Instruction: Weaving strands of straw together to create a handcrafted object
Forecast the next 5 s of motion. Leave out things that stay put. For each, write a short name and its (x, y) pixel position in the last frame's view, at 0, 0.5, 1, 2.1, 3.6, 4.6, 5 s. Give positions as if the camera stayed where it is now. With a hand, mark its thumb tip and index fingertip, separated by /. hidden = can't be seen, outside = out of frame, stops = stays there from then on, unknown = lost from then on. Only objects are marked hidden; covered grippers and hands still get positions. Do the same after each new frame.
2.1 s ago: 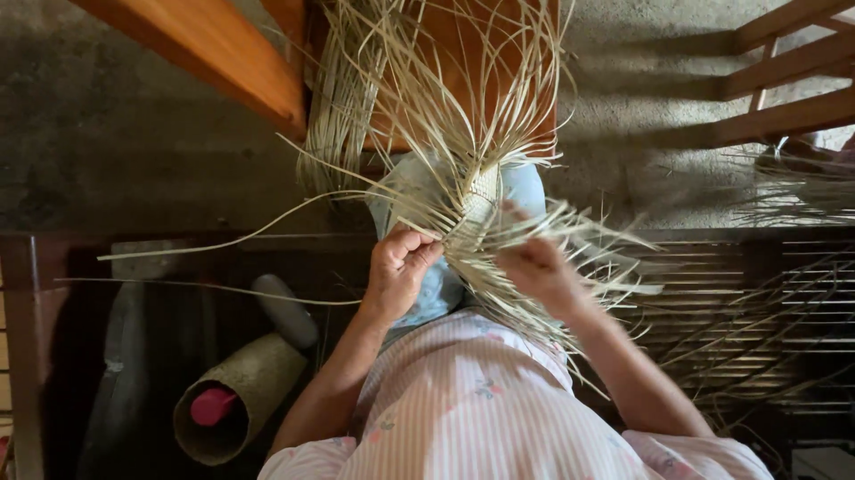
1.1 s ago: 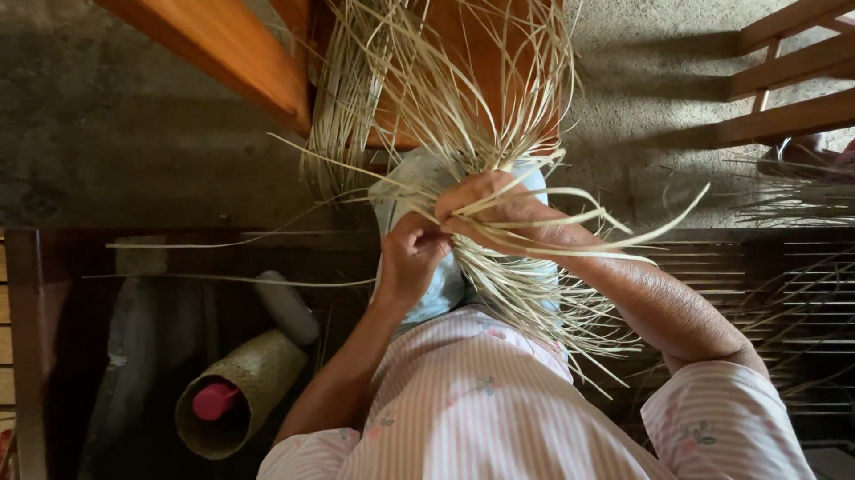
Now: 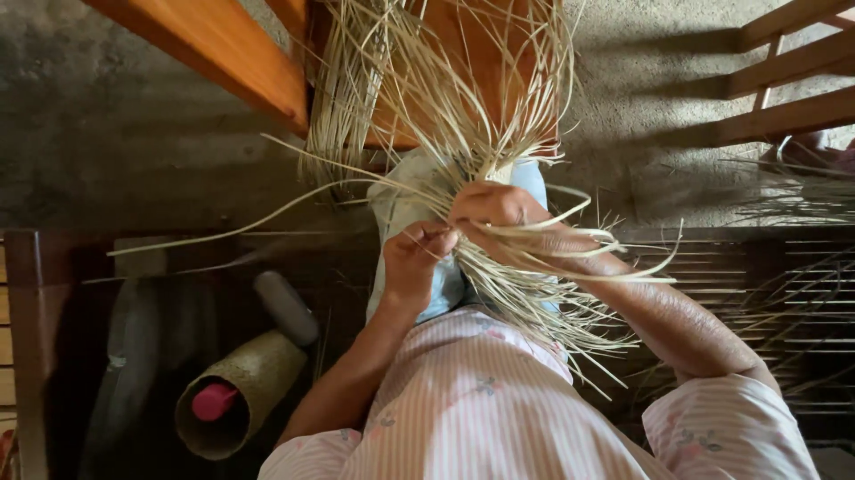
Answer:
right hand: (455, 229)/(453, 228) (452, 221)/(461, 223) (463, 251)/(456, 242) (451, 226)/(454, 226) (447, 218)/(444, 220) (457, 227)/(453, 224) (442, 217)/(448, 215)

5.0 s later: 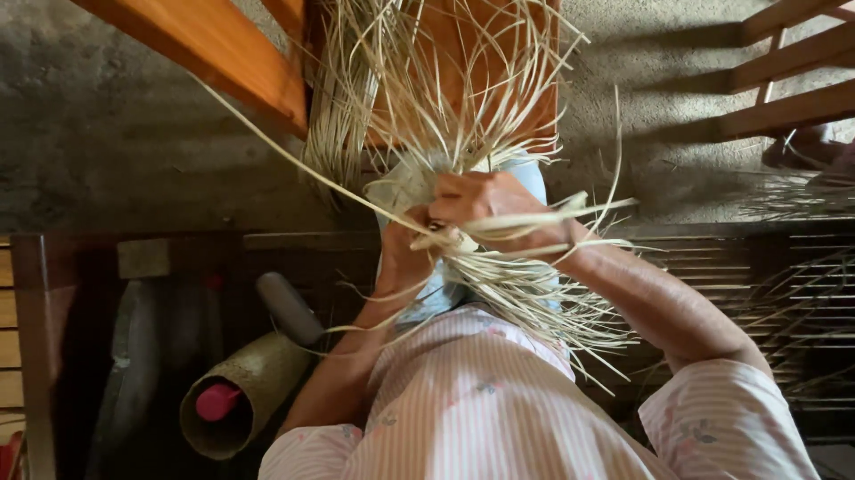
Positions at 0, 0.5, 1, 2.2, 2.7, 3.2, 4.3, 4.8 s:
left hand: (448, 231)/(447, 225) (450, 229)/(450, 223) (439, 235)/(440, 229) (430, 222)/(433, 217) (433, 231)/(432, 221) (440, 214)/(442, 211) (451, 217)/(447, 217) (298, 177)/(299, 181)
right hand: (442, 218)/(447, 216) (433, 199)/(440, 204) (454, 229)/(446, 217) (434, 223)/(446, 218) (452, 251)/(451, 232) (431, 239)/(438, 226) (477, 264)/(487, 244) (494, 274)/(507, 277)

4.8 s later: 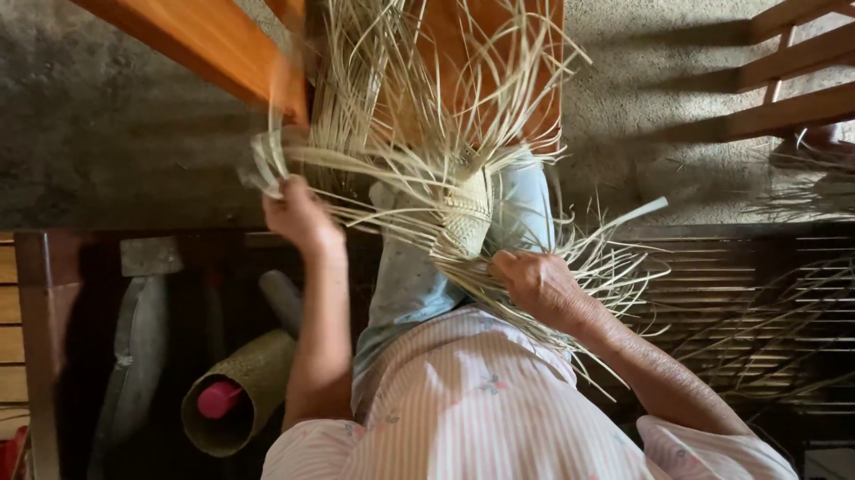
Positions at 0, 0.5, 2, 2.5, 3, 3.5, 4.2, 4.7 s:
left hand: (298, 175)/(298, 180) (448, 234)/(436, 244) (450, 224)/(438, 223) (428, 259)/(426, 291) (426, 237)/(414, 240) (431, 247)/(430, 246) stops
right hand: (495, 274)/(508, 276) (466, 269)/(480, 273) (387, 293)/(388, 289) (462, 254)/(493, 268) (466, 253)/(494, 271) (463, 257)/(468, 247) (467, 286)/(471, 250) (427, 246)/(422, 233)

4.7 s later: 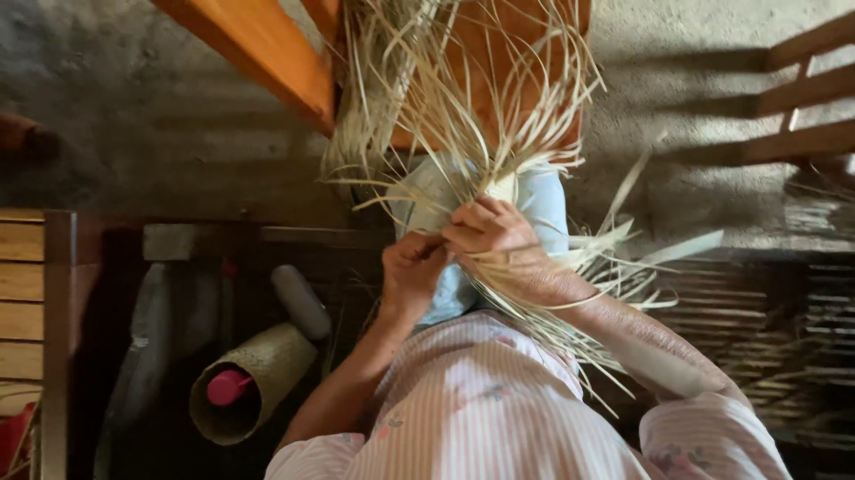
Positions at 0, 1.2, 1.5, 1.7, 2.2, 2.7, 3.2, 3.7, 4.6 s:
left hand: (451, 248)/(450, 246) (462, 242)/(468, 238) (467, 235)/(464, 238) (469, 234)/(459, 237) (461, 238)/(458, 231) (467, 234)/(465, 235) (459, 240)/(461, 241) (469, 244)/(463, 243) (460, 241)/(462, 238)
right hand: (446, 248)/(442, 235) (451, 236)/(443, 233) (462, 245)/(455, 242) (465, 237)/(458, 230) (461, 234)/(463, 227) (487, 243)/(463, 231) (458, 233)/(464, 232) (469, 224)/(469, 229) (451, 223)/(462, 233)

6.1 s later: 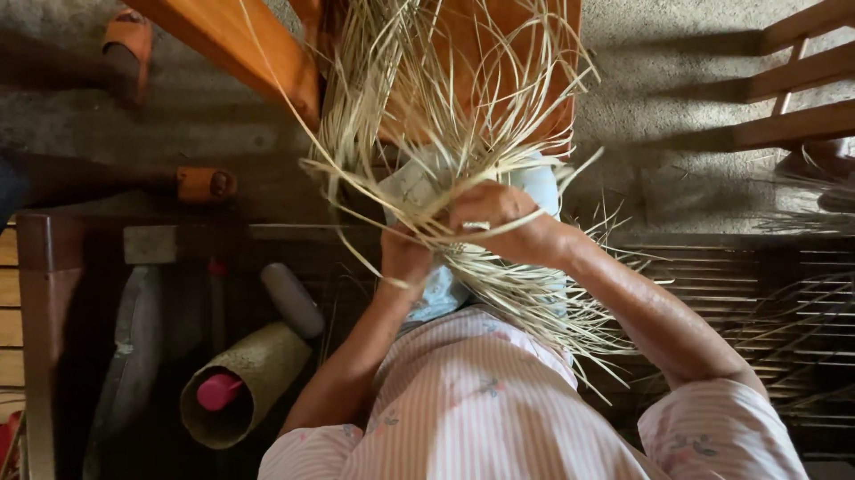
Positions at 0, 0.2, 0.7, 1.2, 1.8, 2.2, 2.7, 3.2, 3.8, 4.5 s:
left hand: (450, 225)/(454, 224) (457, 232)/(456, 228) (455, 228)/(451, 236) (462, 222)/(456, 224) (443, 208)/(443, 217) (458, 214)/(445, 224) (358, 188)/(357, 189) (454, 227)/(446, 223) (456, 216)/(444, 210) (448, 215)/(449, 215)
right hand: (451, 240)/(442, 241) (464, 231)/(460, 233) (447, 218)/(456, 218) (462, 265)/(470, 241) (506, 253)/(511, 194) (556, 316)/(541, 306) (487, 268)/(502, 277) (493, 261)/(500, 266) (457, 228)/(446, 211) (455, 218)/(453, 205)

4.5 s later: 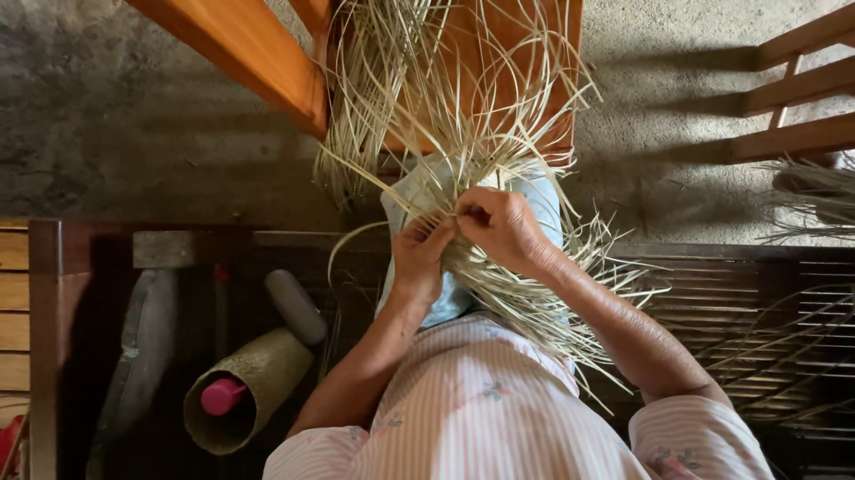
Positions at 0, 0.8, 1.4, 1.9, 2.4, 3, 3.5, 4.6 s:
left hand: (452, 222)/(453, 222) (457, 211)/(452, 224) (453, 232)/(432, 240) (440, 242)/(433, 246) (444, 250)/(442, 256) (445, 245)/(445, 250) (446, 243)/(444, 247) (451, 239)/(448, 242)
right hand: (459, 225)/(458, 212) (444, 249)/(449, 255) (471, 259)/(495, 272) (472, 257)/(497, 272) (466, 278)/(468, 260) (502, 276)/(498, 228) (452, 239)/(442, 230) (458, 242)/(461, 243)

